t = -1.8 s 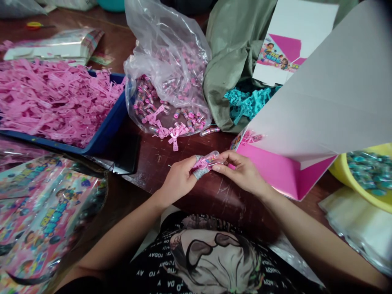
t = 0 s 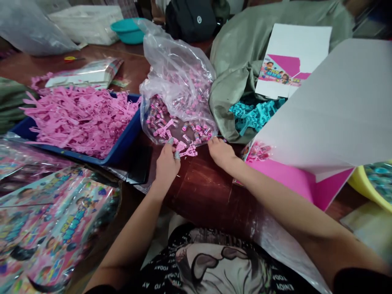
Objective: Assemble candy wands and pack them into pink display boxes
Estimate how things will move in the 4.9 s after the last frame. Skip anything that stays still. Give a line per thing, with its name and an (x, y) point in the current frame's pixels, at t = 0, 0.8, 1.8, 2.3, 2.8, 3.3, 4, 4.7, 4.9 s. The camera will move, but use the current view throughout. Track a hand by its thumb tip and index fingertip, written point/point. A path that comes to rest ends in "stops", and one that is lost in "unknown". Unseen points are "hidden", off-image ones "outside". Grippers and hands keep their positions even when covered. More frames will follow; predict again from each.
pink display box with white lid: (312, 143) (312, 143) (312, 143) (312, 143) (312, 143) (312, 143) (312, 143) (312, 140) (302, 144)
pink plastic wand handle: (179, 147) (207, 173) (208, 196) (193, 172) (199, 178) (215, 185) (266, 172) (255, 160) hidden
clear candy tube with pink cap: (211, 139) (211, 170) (213, 193) (196, 162) (205, 168) (227, 179) (285, 171) hidden hidden
clear candy tube with pink cap: hidden (215, 144) (215, 144) (216, 137) (209, 182) (227, 188) (290, 179) hidden hidden
left hand: (177, 156)/(178, 149) (197, 178)/(207, 179) (198, 198)/(205, 202) (191, 181)/(196, 173) (204, 187)/(206, 182) (213, 190)/(214, 189) (253, 191)/(237, 157) (247, 185)/(240, 163) (248, 187)/(239, 166)
right hand: (211, 147)/(206, 144) (213, 173)/(205, 167) (214, 198)/(211, 196) (213, 144)/(214, 142) (216, 187)/(209, 179) (229, 187)/(227, 194) (267, 180)/(262, 173) (256, 165)/(262, 161) (259, 165)/(258, 163)

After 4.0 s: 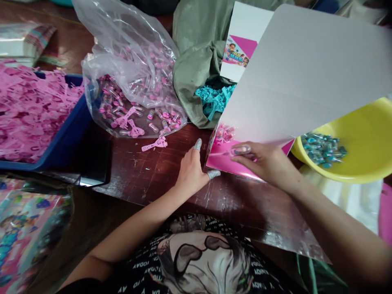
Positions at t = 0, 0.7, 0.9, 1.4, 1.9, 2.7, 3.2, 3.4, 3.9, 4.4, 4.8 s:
pink display box with white lid: (269, 114) (262, 117) (254, 121) (250, 126) (250, 126) (250, 126) (250, 126) (250, 126) (250, 126) (250, 126) (269, 111)
pink plastic wand handle: (229, 153) (221, 143) hidden hidden hidden hidden hidden hidden hidden hidden hidden
pink plastic wand handle: (157, 144) (157, 144) (157, 144) (162, 145) (156, 151) (156, 174) (149, 167) (143, 169) (160, 170) (216, 160) (222, 150)
clear candy tube with pink cap: hidden hidden hidden hidden hidden (156, 165) (148, 153) (142, 157) (166, 158) (236, 153) hidden
clear candy tube with pink cap: hidden hidden hidden hidden hidden hidden (169, 126) (165, 135) (172, 168) (236, 161) hidden
left hand: (220, 173)/(204, 142) (216, 168)/(208, 148) (216, 170)/(207, 151) (162, 151)/(159, 142) (156, 157)/(157, 150) (151, 178)/(159, 177) (146, 170)/(150, 167) (150, 173)/(151, 169) (163, 174)/(164, 174) (206, 179)/(190, 144) (218, 164)/(209, 141)
right hand: (228, 160)/(225, 154) (221, 147)/(227, 143) (222, 147)/(223, 146) (225, 141)/(227, 136) (179, 136)/(174, 132) (156, 168)/(151, 164) (166, 131)/(168, 126) (166, 143)/(160, 137) (169, 172)/(168, 166) (218, 170)/(214, 161) (224, 159)/(230, 156)

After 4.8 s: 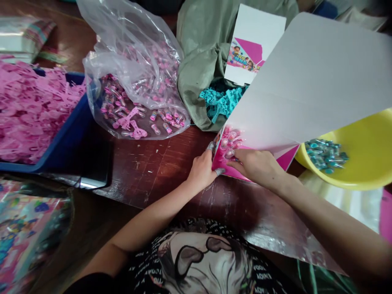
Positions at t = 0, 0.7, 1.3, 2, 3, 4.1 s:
pink display box with white lid: (279, 118) (263, 133) stops
pink plastic wand handle: (138, 131) (141, 135) (154, 141) (156, 168) (164, 172) (193, 187)
clear candy tube with pink cap: hidden hidden (161, 140) (162, 164) (170, 161) (207, 182)
clear candy tube with pink cap: hidden hidden hidden hidden (179, 173) (207, 194)
left hand: (223, 169)/(213, 146) (133, 141)/(140, 127) (145, 149)/(148, 145) (145, 174)/(154, 167) (173, 181)/(175, 176) (197, 195)/(197, 197)
right hand: (230, 164)/(235, 161) (170, 140)/(172, 133) (165, 142)/(156, 136) (156, 172)/(157, 161) (180, 178)/(175, 169) (214, 200)/(211, 195)

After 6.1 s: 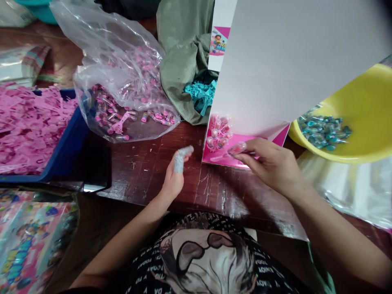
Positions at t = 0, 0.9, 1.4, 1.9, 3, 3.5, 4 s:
pink display box with white lid: (260, 98) (260, 99) (291, 92) (222, 125) stops
pink plastic wand handle: (224, 154) (213, 147) hidden hidden hidden hidden hidden
left hand: (186, 156)/(195, 151) (193, 135)/(203, 122) (218, 128)/(225, 120) (136, 121)/(134, 114) (45, 142)/(22, 117) (10, 126)/(18, 111) (145, 158)/(155, 148)
right hand: (232, 160)/(228, 154) (219, 150)/(221, 135) (218, 135)/(226, 118) (219, 135)/(210, 111) (120, 135)/(118, 126) (142, 134)/(142, 128) (178, 147)/(181, 132)

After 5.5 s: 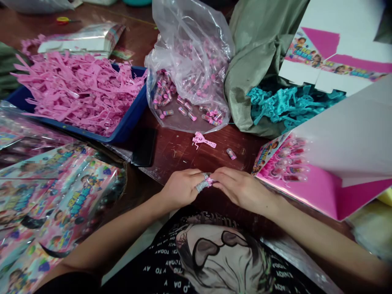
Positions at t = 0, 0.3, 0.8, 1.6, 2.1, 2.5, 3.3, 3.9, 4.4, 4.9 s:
pink plastic wand handle: (208, 181) (206, 173) (204, 170) (219, 174) (246, 179) (391, 160) (302, 146) (305, 147) hidden hidden
clear candy tube with pink cap: (214, 180) (216, 172) (207, 159) (231, 169) (260, 177) outside hidden hidden hidden hidden
clear candy tube with pink cap: (231, 154) (231, 154) (231, 169) (234, 178) (261, 183) outside hidden hidden hidden hidden
left hand: (198, 184)/(205, 185) (195, 178)/(207, 174) (212, 180)/(211, 178) (224, 183)/(218, 184) (244, 184)/(246, 183) (341, 172)/(360, 135) (309, 155)/(311, 147) unknown
right hand: (215, 185)/(209, 180) (222, 163)/(220, 160) (230, 172)/(227, 156) (236, 185)/(234, 177) (269, 192)/(268, 173) outside/(388, 162) (315, 156)/(307, 152) (313, 150)/(305, 148) (295, 144)/(296, 128) (213, 126)/(213, 123)

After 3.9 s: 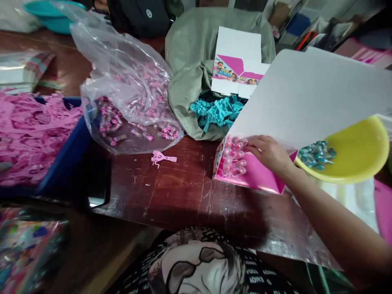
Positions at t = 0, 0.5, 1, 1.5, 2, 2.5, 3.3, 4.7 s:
pink plastic wand handle: hidden hidden (2, 180) (150, 194) (159, 193) (143, 190) (160, 191) (248, 150)
clear candy tube with pink cap: hidden hidden (167, 142) (159, 192) (161, 189) (145, 175) (165, 178) (258, 151)
clear candy tube with pink cap: hidden hidden hidden hidden hidden (159, 135) (174, 190) (258, 155)
right hand: (245, 147)/(242, 146) (221, 151)/(219, 137) (167, 145)/(168, 141) (161, 196)/(152, 193) (160, 197)/(154, 192) (158, 142)/(162, 134) (177, 194)/(169, 187) (253, 158)/(257, 157)

